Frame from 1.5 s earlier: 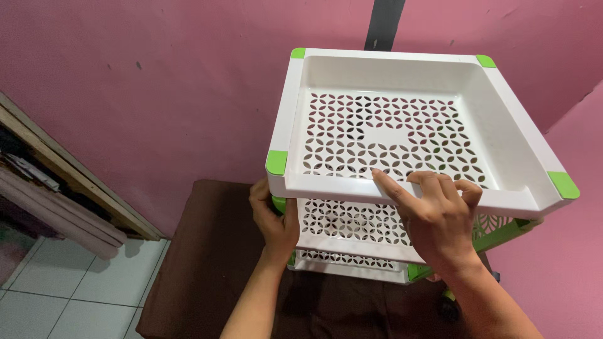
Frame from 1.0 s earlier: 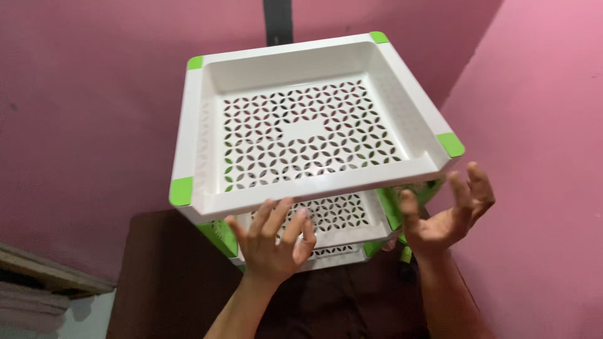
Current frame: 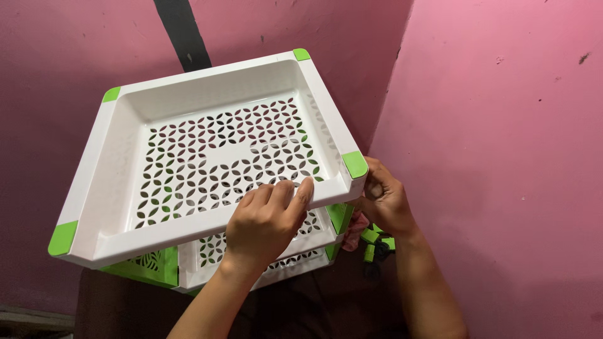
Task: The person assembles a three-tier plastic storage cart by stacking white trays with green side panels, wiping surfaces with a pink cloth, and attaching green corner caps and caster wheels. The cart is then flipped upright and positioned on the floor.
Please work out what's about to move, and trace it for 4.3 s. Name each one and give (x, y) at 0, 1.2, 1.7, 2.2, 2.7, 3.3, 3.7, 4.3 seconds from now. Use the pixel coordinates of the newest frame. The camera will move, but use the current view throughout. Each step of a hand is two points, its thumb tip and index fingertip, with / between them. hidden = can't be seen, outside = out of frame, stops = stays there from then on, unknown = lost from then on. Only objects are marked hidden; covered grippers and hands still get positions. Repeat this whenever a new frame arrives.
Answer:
white and green three-tier plastic cart: (224, 179) (228, 175) (238, 195) (226, 176) (220, 195) (224, 204) (225, 190) (235, 185)
left hand: (302, 197)/(308, 175) (301, 212)/(284, 176) (115, 245)/(92, 228) (327, 262)/(316, 229) (332, 299)/(302, 279) outside/(114, 328) (334, 234)/(292, 210) (341, 245)/(316, 221)
right hand: (344, 198)/(351, 157) (351, 191)/(369, 151) (361, 199)/(363, 181) (338, 177)/(330, 170) (331, 141)/(316, 143) (329, 150)/(310, 156) (347, 116)/(323, 118) (349, 109)/(335, 104)

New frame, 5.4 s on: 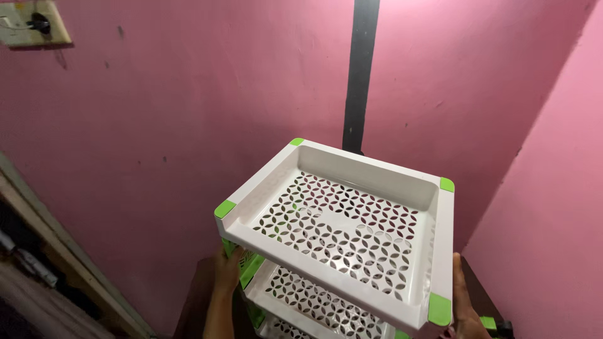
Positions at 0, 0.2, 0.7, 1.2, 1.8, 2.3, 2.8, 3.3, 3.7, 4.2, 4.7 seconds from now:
white and green three-tier plastic cart: (334, 250) (338, 251) (327, 255) (332, 254) (335, 237) (317, 238) (320, 235) (352, 248) (328, 264) (276, 253) (282, 245)
left hand: (243, 246)/(242, 240) (252, 255)/(252, 248) (278, 291)/(261, 247) (245, 215)/(245, 196) (247, 182)/(248, 169) (235, 179)/(250, 161) (288, 280)/(274, 254) (304, 311)/(273, 288) (267, 328)/(251, 319) outside outside
right hand: (432, 330)/(449, 256) (449, 290)/(465, 242) (295, 268)/(298, 231) (225, 197)/(256, 166) (244, 184)/(255, 151) (232, 184)/(256, 174) (339, 260)/(337, 244) (423, 284)/(446, 267) (410, 283)/(416, 278) (324, 224)/(329, 201) (264, 240)/(255, 227)

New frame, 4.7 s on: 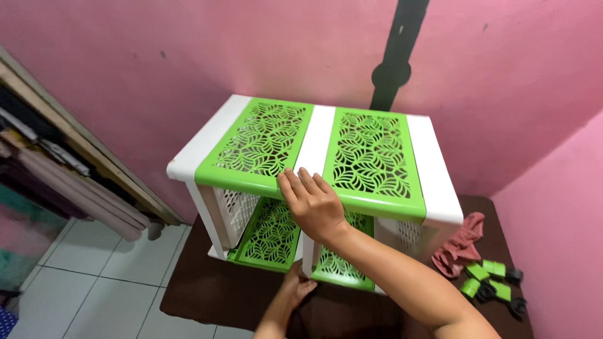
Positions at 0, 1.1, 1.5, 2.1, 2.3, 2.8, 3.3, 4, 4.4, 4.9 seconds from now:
white and green three-tier plastic cart: (316, 184) (331, 175) stops
pink cloth: (459, 247) (455, 246) (480, 221) (435, 174) (439, 199) (449, 215) (488, 230) (425, 145) (423, 176) (409, 188)
left hand: (301, 259)/(308, 264) (462, 252)/(449, 221) (447, 255)/(420, 218) (430, 245)/(419, 216) (426, 244)/(417, 218) (456, 250)/(429, 196) (428, 210)/(430, 204) (400, 262)/(415, 203) (400, 260)/(412, 203) (367, 243)/(331, 231)
right hand: (296, 191)/(286, 175) (458, 246)/(468, 233) (482, 212)/(482, 210) (429, 196)/(424, 171) (441, 225)/(433, 198) (449, 237)/(440, 225) (490, 246)/(486, 236) (416, 157)/(410, 144) (422, 191)/(409, 176) (354, 225)/(334, 216)

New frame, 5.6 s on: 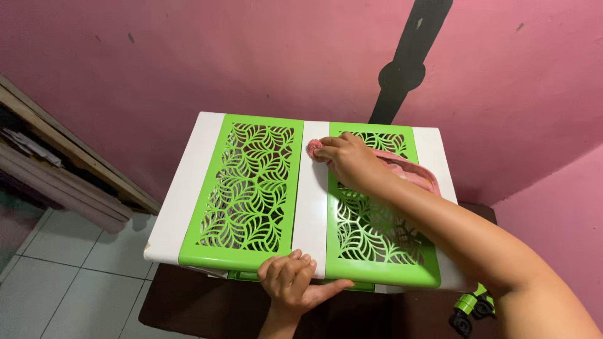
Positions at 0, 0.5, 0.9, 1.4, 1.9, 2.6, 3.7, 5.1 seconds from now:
white and green three-tier plastic cart: (311, 200) (311, 200) (311, 200) (311, 200) (311, 200) (311, 200) (311, 200) (323, 199)
pink cloth: (396, 169) (399, 173) (412, 198) (372, 198) (376, 202) (261, 199) (401, 246) (457, 301)
left hand: (350, 278)/(312, 263) (351, 281)/(310, 265) (353, 278)/(310, 265) (354, 278)/(314, 263) (354, 275)/(312, 270) (271, 279)/(232, 258) (272, 268)/(232, 254) (254, 241)/(252, 225)
right hand: (323, 163)/(310, 154) (328, 165)/(316, 152) (334, 200)/(312, 186) (298, 219)/(278, 206) (321, 240)/(292, 226) (210, 241)/(177, 239) (424, 259)/(403, 244) (432, 247)/(458, 205)

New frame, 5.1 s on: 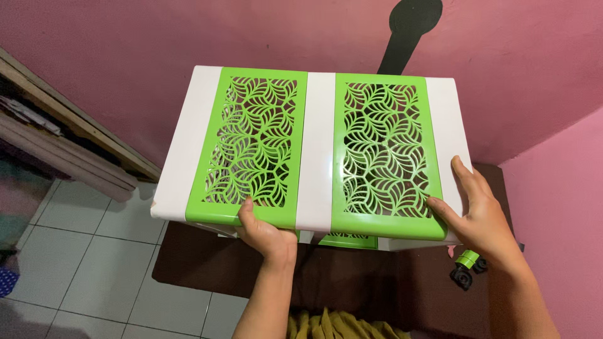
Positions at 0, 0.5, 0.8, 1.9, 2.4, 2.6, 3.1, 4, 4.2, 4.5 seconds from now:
white and green three-tier plastic cart: (318, 155) (304, 152) (321, 152) (320, 139) (301, 150) (307, 152) (307, 160) (299, 152) (290, 152) (291, 152)
pink cloth: (451, 250) (451, 250) (451, 250) (451, 250) (426, 205) (432, 205) (527, 268) (464, 241) (456, 256) (527, 261)
green and black caster wheel: hidden hidden hidden (492, 228) (492, 259) stops
left hand: (249, 201)/(247, 186) (252, 204)/(254, 186) (264, 212)/(258, 203) (443, 234)/(436, 216) (413, 254)/(398, 233) (402, 235)/(396, 220) (405, 220)/(407, 223) (397, 217)/(395, 207) (396, 220)/(392, 209) (438, 250)/(436, 233)
right hand: (428, 200)/(456, 158) (428, 184)/(455, 153) (459, 191)/(465, 167) (483, 229)/(486, 208) (437, 226)/(451, 212) (441, 218)/(446, 218) (439, 226)/(447, 223) (420, 242)/(426, 242) (431, 245)/(432, 240) (440, 271)/(464, 249)

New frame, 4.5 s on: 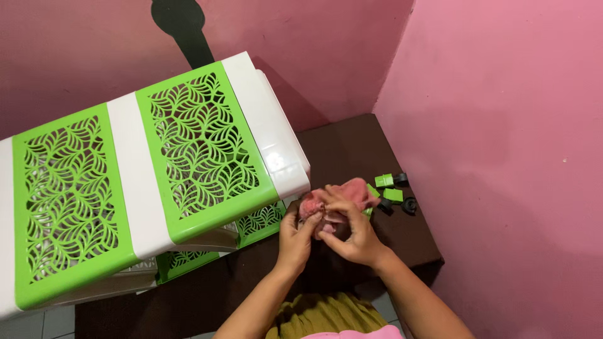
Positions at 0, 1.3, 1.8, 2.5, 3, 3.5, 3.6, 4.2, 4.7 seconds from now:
white and green three-tier plastic cart: (137, 186) (141, 189) (143, 185) (142, 185) (142, 176) (142, 176) (142, 176) (149, 170) (143, 168)
pink cloth: (339, 202) (301, 200) (298, 191) (304, 205) (334, 180) stops
green and black caster wheel: (380, 200) (380, 200) (380, 200) (380, 200) (365, 194) (330, 202) (333, 195) (326, 154) (323, 149)
left hand: (316, 215)/(314, 200) (264, 198)/(269, 179) (264, 197)/(270, 180) (266, 197)/(269, 181) (304, 230)/(300, 221) (327, 216)/(317, 194) (325, 210)/(321, 197) (298, 196)/(281, 180) (300, 199)/(285, 184)
right hand: (327, 232)/(332, 206) (298, 202)/(296, 200) (301, 204)/(300, 206) (309, 215)/(309, 212) (360, 201)/(369, 187) (325, 220)/(324, 194) (330, 224)/(333, 189) (324, 171)/(321, 165) (322, 172)/(317, 165)

